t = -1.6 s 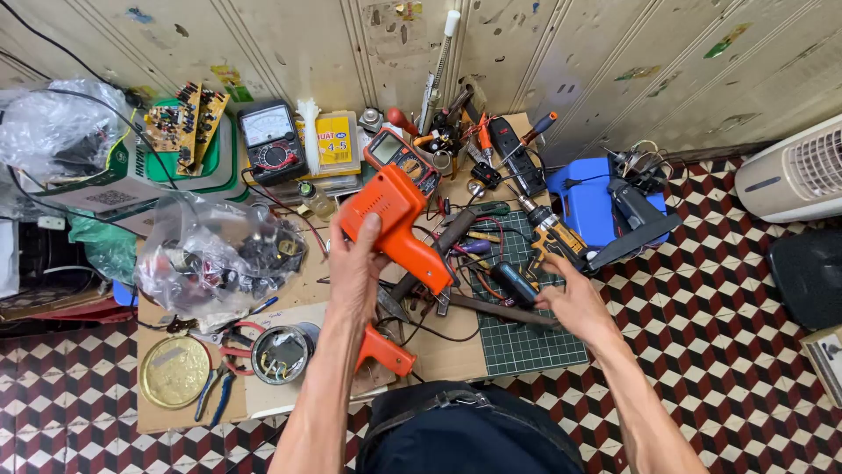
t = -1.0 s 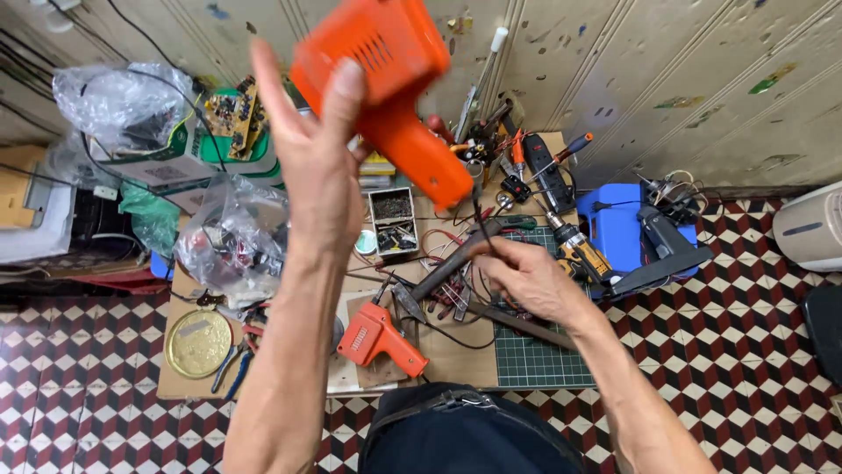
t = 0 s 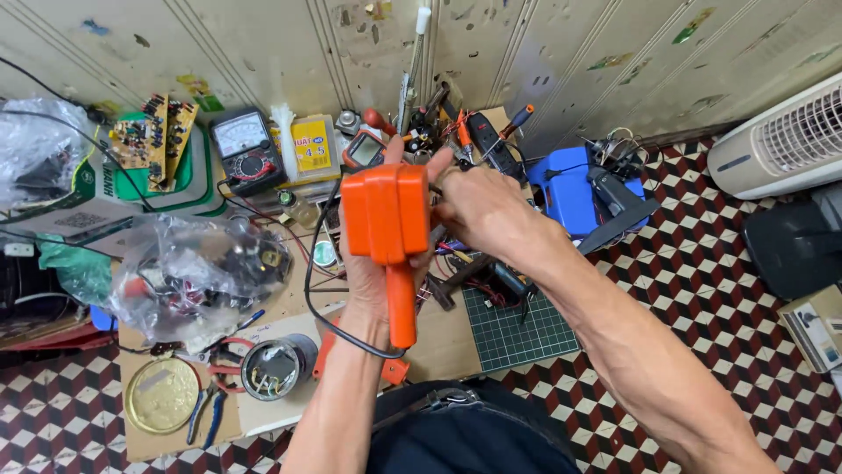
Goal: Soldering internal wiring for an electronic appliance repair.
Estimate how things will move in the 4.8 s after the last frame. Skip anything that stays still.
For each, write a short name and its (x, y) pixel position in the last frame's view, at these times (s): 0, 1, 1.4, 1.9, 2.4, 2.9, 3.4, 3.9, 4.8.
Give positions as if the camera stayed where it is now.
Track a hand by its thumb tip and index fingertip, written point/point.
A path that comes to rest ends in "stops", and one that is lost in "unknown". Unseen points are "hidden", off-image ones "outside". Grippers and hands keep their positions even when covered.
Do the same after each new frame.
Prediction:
large orange soldering gun: (388, 230) (237, 219) (264, 237) (327, 259) (418, 289) (575, 304) (622, 311) (640, 297) (676, 358)
left hand: (346, 184)/(395, 138) (205, 227)/(285, 156) (235, 197)/(299, 159) (295, 209)/(346, 193) (398, 245)/(406, 227) (577, 276)/(550, 235) (541, 304)/(502, 281) (479, 321)/(472, 301) (569, 193)/(579, 189)
right hand: (441, 212)/(448, 189) (520, 207)/(510, 206) (617, 163)/(602, 159) (646, 114)/(625, 115) (554, 375)/(525, 351) (571, 339)/(552, 317) (623, 345)/(631, 350) (693, 300)/(684, 251) (662, 349)/(674, 323)

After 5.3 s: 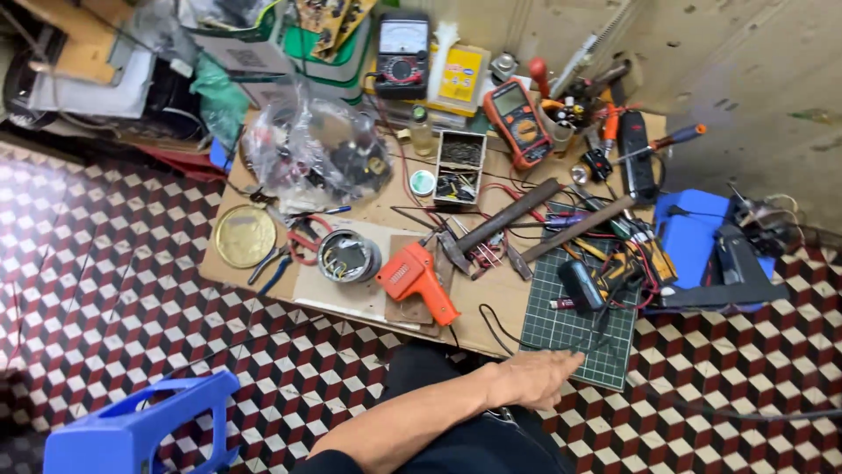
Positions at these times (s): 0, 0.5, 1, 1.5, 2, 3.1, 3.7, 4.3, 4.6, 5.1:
large orange soldering gun: (621, 327) (523, 210) (489, 164) (487, 172) (487, 170) (487, 166) (478, 170) (483, 160) (481, 165) (474, 170)
small orange soldering gun: (414, 278) (414, 278) (414, 278) (414, 278) (396, 292) (421, 301) (394, 292) (413, 292) (402, 288) (408, 295)
left hand: (548, 391)/(573, 351) (365, 245)/(364, 229) (371, 220)/(371, 205) (379, 251)/(371, 225) (377, 298)/(354, 278) (364, 326)/(360, 320) (373, 307)/(342, 280) (393, 308)/(376, 273) (395, 305)/(365, 275) (408, 306)/(365, 283)
right hand: (808, 357)/(812, 346) (488, 224)/(495, 219) (461, 184)/(469, 189) (462, 192)/(470, 200) (462, 191)/(473, 191) (462, 189)/(471, 190) (456, 197)/(471, 201) (455, 183)/(463, 185) (459, 190)/(470, 197) (451, 193)/(468, 191)

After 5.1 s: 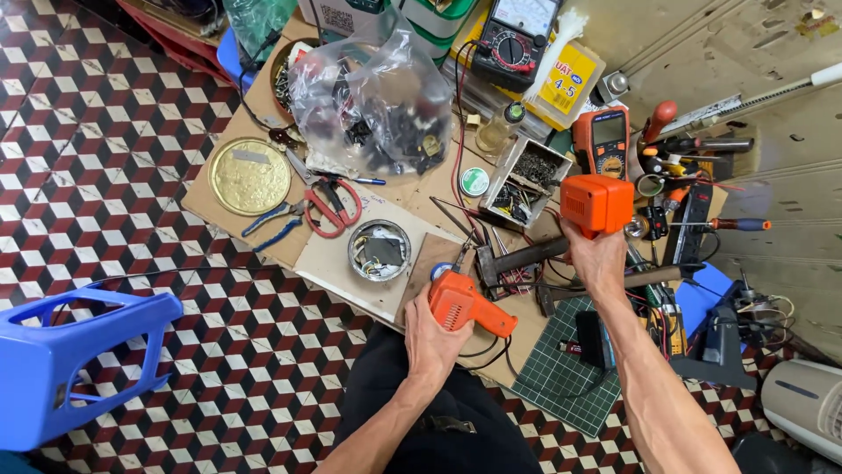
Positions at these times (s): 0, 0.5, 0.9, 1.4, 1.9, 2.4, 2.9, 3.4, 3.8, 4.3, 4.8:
large orange soldering gun: (596, 207) (659, 278) (673, 352) (573, 374) (524, 340) (481, 343) (509, 340) (528, 402) (562, 446) (581, 432) (514, 356)
small orange soldering gun: (462, 304) (453, 345) (327, 295) (350, 272) (343, 279) (354, 286) (356, 293) (363, 309) (363, 297) stops
left hand: (473, 324)/(426, 281) (471, 377)/(416, 321) (360, 331)/(301, 282) (367, 295)/(334, 257) (355, 295)/(325, 261) (362, 300)/(338, 264) (377, 311)/(353, 270) (381, 287)/(371, 272) (426, 343)/(447, 326) (447, 326)/(455, 320) (396, 258)/(398, 242)
right hand: (563, 221)/(573, 222) (615, 283)/(638, 267) (622, 355)/(641, 340) (527, 381)/(540, 368) (476, 342)/(485, 332) (445, 353)/(454, 338) (467, 342)/(475, 340) (486, 391)/(490, 393) (515, 418)/(532, 420) (526, 401)/(542, 399) (467, 347)/(465, 343)

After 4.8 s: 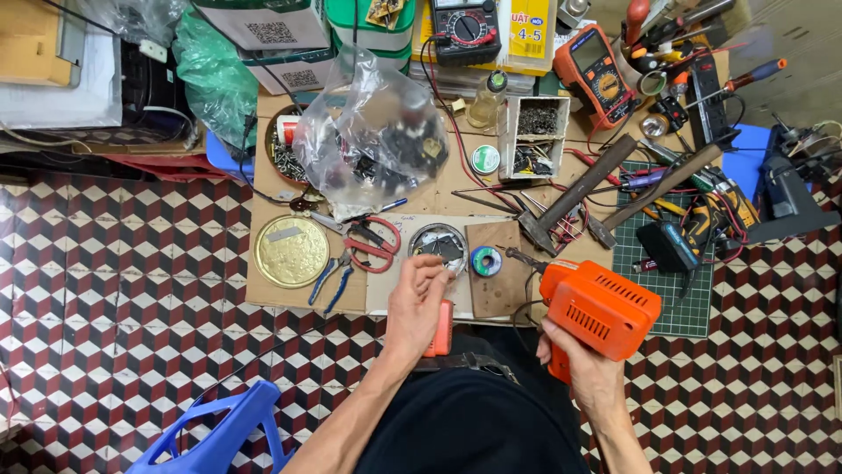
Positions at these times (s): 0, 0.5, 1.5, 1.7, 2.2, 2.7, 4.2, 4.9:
large orange soldering gun: (597, 311) (575, 300) (606, 122) (588, 126) (611, 127) (605, 125) (631, 129) (540, 279)
left hand: (447, 277)/(441, 262) (423, 276)/(424, 263) (417, 267)/(427, 267) (416, 264)/(427, 263) (419, 260)/(428, 257) (411, 258)/(419, 258) (418, 256)/(422, 253) (417, 257)/(419, 259)
right hand: (550, 324)/(546, 320) (535, 315)/(534, 316) (571, 139)/(571, 143) (559, 144)/(560, 153) (578, 149)/(576, 161) (575, 148)/(574, 161) (588, 153)/(594, 147) (502, 301)/(504, 302)

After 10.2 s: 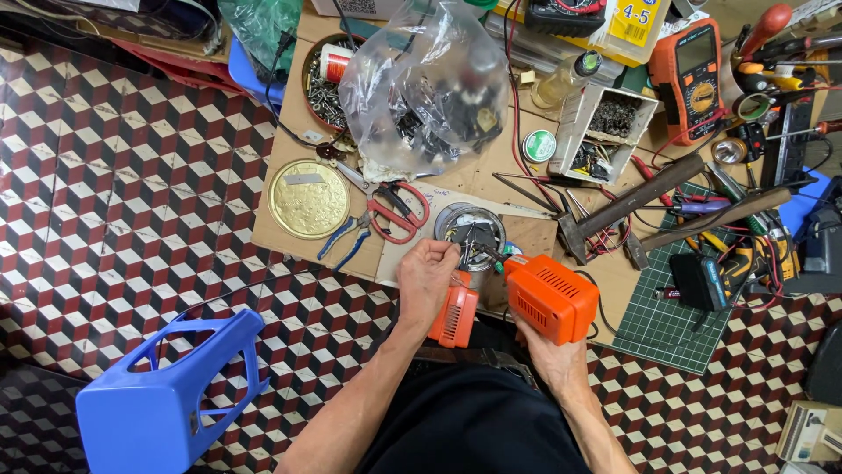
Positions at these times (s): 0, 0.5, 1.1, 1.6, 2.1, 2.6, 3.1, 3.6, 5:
right hand: (516, 314)/(525, 292) (515, 319)/(523, 292) (517, 321)/(523, 305) (515, 318)/(525, 293) (519, 318)/(522, 309) (516, 318)/(528, 291) (516, 318)/(530, 290) (517, 318)/(520, 312) (518, 311)/(515, 311)

